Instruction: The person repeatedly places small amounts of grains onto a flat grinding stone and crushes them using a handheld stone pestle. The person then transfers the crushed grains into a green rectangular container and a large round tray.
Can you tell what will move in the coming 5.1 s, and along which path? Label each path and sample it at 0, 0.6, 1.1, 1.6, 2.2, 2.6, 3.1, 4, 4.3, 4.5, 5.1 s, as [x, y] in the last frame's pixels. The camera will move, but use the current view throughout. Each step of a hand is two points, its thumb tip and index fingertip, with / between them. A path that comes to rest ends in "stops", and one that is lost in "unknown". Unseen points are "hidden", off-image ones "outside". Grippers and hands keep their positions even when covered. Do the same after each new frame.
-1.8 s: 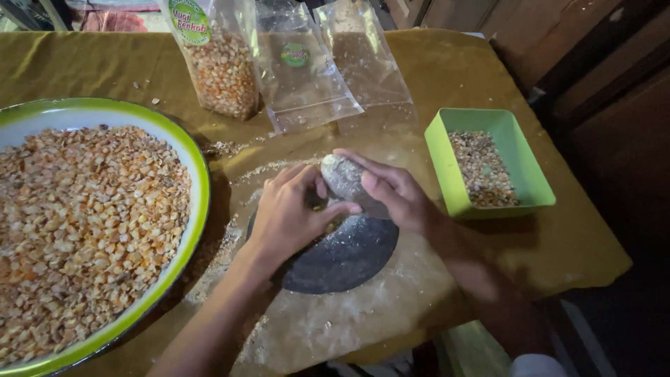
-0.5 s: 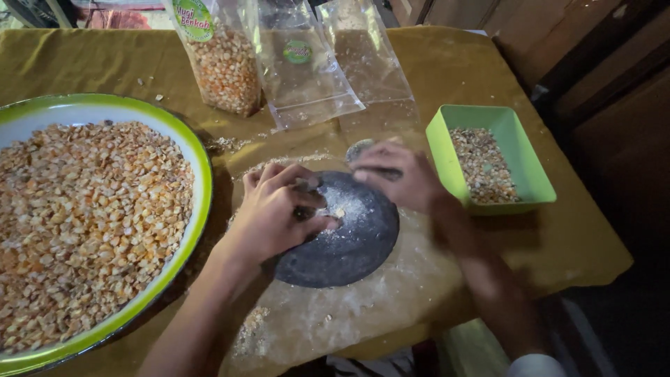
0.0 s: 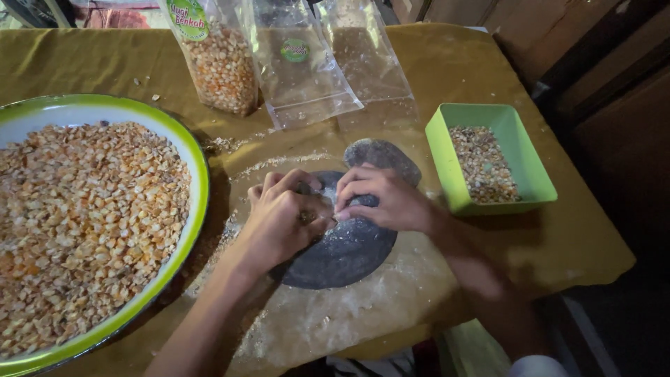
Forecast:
left hand: [327, 227]/[326, 222] [309, 224]/[306, 217] [144, 230]/[150, 220] [185, 249]/[174, 245] [322, 319]/[318, 312] [297, 309]/[291, 316] [120, 240]/[117, 230] [97, 235]/[88, 200] [126, 235]/[112, 205] [184, 232]/[177, 187] [464, 159]/[461, 151]
right hand: [336, 217]/[337, 212] [326, 212]/[327, 207] [162, 232]/[161, 223] [205, 258]/[210, 251] [329, 319]/[327, 316] [305, 310]/[302, 305] [136, 225]/[129, 220] [129, 230]/[110, 205] [142, 219]/[120, 187] [255, 215]/[233, 177] [498, 169]/[491, 161]

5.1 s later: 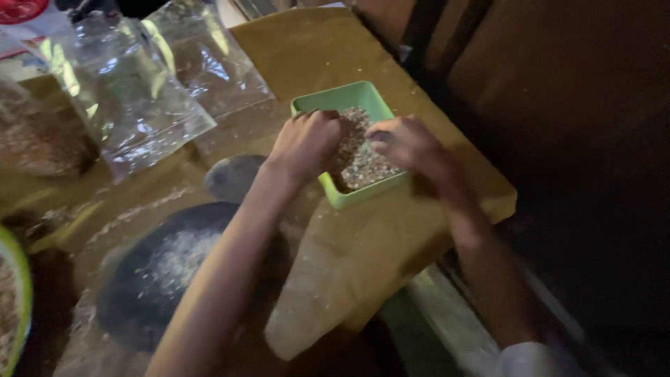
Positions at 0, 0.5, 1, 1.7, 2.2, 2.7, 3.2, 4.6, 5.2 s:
left hand: [336, 148]/[330, 141] [339, 142]/[338, 129] [341, 144]/[339, 141] [338, 146]/[335, 143] [350, 132]/[344, 131] [237, 181]/[233, 179] [177, 272]/[172, 275] [161, 263]/[168, 250] [165, 269]/[171, 266]
right hand: [374, 147]/[366, 140] [352, 143]/[351, 139] [359, 132]/[360, 139] [359, 139]/[358, 140] [360, 136]/[360, 134] [304, 139]/[300, 132] [199, 263]/[193, 259] [181, 236]/[186, 240] [181, 256]/[190, 249]

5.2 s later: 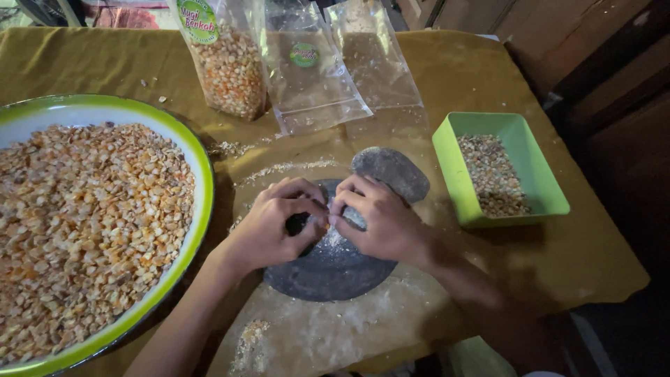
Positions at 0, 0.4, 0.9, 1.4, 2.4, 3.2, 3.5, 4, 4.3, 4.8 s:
grey oval stone pestle: [390, 173] [390, 173] [390, 173] [390, 173] [390, 173] [380, 170] [384, 173] [380, 167] [383, 160] [384, 161]
left hand: [322, 225]/[326, 225] [327, 220]/[327, 219] [334, 217]/[331, 218] [327, 205]/[327, 197] [323, 215]/[323, 205] [328, 231]/[329, 216] [327, 230]/[329, 216] [312, 211]/[320, 184] [306, 204]/[316, 177] [327, 228]/[331, 217]
right hand: [331, 219]/[339, 216] [351, 178]/[350, 182] [346, 185]/[344, 187] [337, 200]/[336, 201] [348, 159]/[345, 163] [361, 185]/[357, 173] [372, 164]/[386, 156] [368, 182]/[371, 144] [375, 169]/[375, 139] [368, 174]/[375, 135]

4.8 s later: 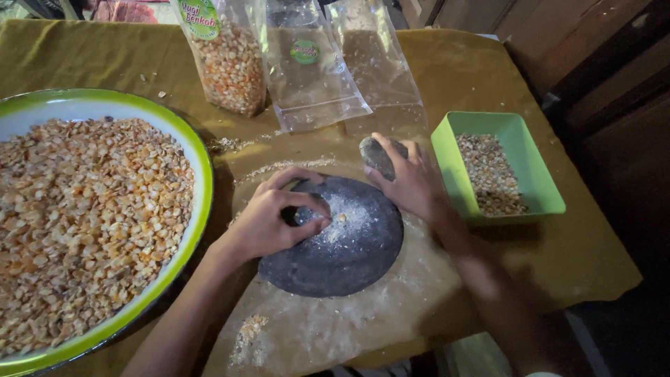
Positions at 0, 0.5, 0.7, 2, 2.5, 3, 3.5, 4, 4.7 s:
grey oval stone pestle: [383, 159] [347, 191] [320, 211] [344, 176] [344, 178] [341, 182] [345, 186] [340, 192] [313, 203]
left hand: [326, 225]/[330, 214] [298, 188]/[314, 175] [298, 186]/[313, 176] [287, 184]/[311, 177] stops
right hand: [367, 171]/[375, 133] [342, 231]/[326, 187] [315, 247]/[296, 209] [328, 212]/[321, 158] [329, 212]/[321, 156] [329, 215]/[324, 164] [333, 213]/[322, 167] [323, 218]/[315, 177] [306, 235]/[291, 201]

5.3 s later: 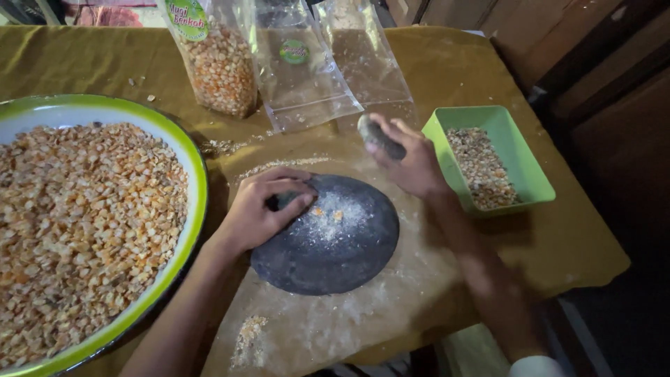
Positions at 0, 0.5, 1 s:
grey oval stone pestle: [381, 138] [377, 156] [386, 155]
left hand: [310, 198]/[313, 194] [318, 213]/[321, 206] [318, 212]/[322, 210]
right hand: [366, 153]/[369, 117] [358, 163]/[354, 153] [337, 213]/[331, 209]

